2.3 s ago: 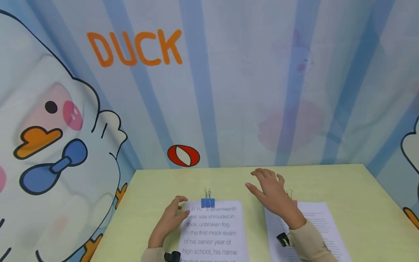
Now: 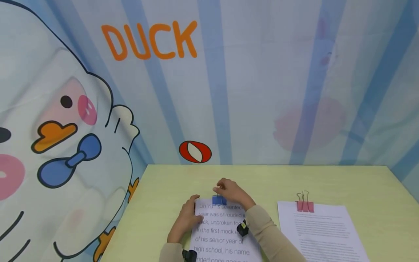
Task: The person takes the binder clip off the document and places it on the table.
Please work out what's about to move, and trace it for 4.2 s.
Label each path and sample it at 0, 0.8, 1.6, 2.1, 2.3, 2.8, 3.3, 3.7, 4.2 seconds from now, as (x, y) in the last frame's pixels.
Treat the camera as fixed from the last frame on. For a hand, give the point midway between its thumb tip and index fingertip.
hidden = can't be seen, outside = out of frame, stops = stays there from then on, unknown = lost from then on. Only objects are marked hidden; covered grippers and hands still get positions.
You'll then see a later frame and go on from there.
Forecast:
blue binder clip: (219, 200) (219, 201) (220, 193) (224, 190) (228, 190) (237, 196) (252, 201) (261, 211) (267, 219)
right hand: (214, 183) (215, 184) (215, 179) (219, 175) (222, 174) (230, 179) (243, 183) (251, 192) (256, 199)

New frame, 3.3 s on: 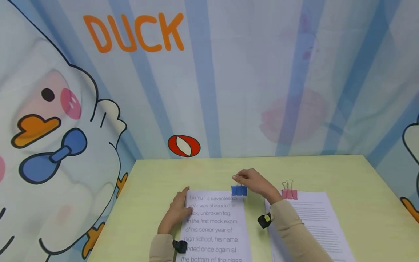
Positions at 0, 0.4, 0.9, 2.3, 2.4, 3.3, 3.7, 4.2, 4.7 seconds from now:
blue binder clip: (239, 190) (248, 199) (253, 206) (253, 212) stops
left hand: (192, 193) (192, 192) (192, 192) (188, 189) (188, 187) (215, 183) (232, 187) (253, 186) (270, 193)
right hand: (231, 174) (239, 183) (243, 188) (244, 193) (245, 193) (252, 184) (261, 177) (276, 171) (281, 172)

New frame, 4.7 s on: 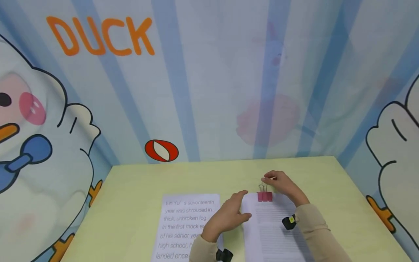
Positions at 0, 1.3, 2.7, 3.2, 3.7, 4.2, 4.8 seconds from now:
pink binder clip: (264, 196) (264, 196) (264, 196) (262, 193) (263, 187) (263, 184) (268, 182)
left hand: (245, 196) (248, 209) stops
right hand: (258, 175) (257, 184) (254, 182) (253, 177) (254, 171) (255, 169) (260, 167)

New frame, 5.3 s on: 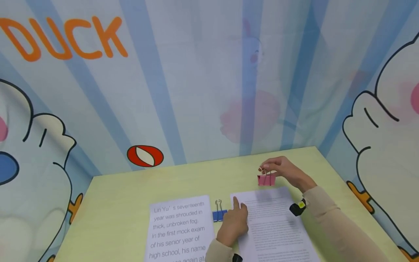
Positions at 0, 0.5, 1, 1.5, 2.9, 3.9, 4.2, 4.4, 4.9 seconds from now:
pink binder clip: (266, 180) (276, 181) (286, 183) (295, 184) (307, 198) (309, 203) stops
right hand: (257, 165) (265, 165) (274, 166) (281, 167) (293, 179) (295, 181) stops

